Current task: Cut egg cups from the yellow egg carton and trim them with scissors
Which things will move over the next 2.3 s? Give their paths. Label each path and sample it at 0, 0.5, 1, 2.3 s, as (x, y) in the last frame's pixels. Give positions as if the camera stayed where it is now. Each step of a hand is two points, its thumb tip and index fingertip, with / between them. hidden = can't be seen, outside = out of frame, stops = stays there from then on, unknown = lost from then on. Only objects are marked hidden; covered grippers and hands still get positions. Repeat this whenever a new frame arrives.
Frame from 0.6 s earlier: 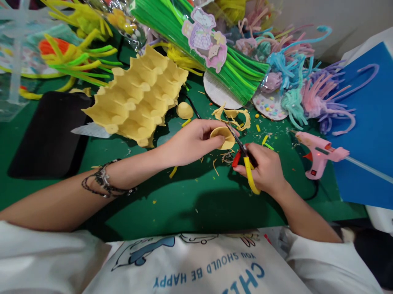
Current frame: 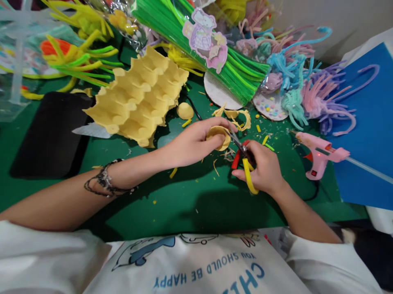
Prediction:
yellow egg carton cup: (219, 137) (220, 142) (220, 142) (218, 146)
left hand: (223, 137)/(235, 134) (222, 141)/(234, 141) (221, 142)/(233, 141) (221, 148)/(216, 159)
right hand: (229, 172)/(243, 156) (228, 173)/(244, 160) (235, 166)/(250, 164) (230, 170)/(245, 164)

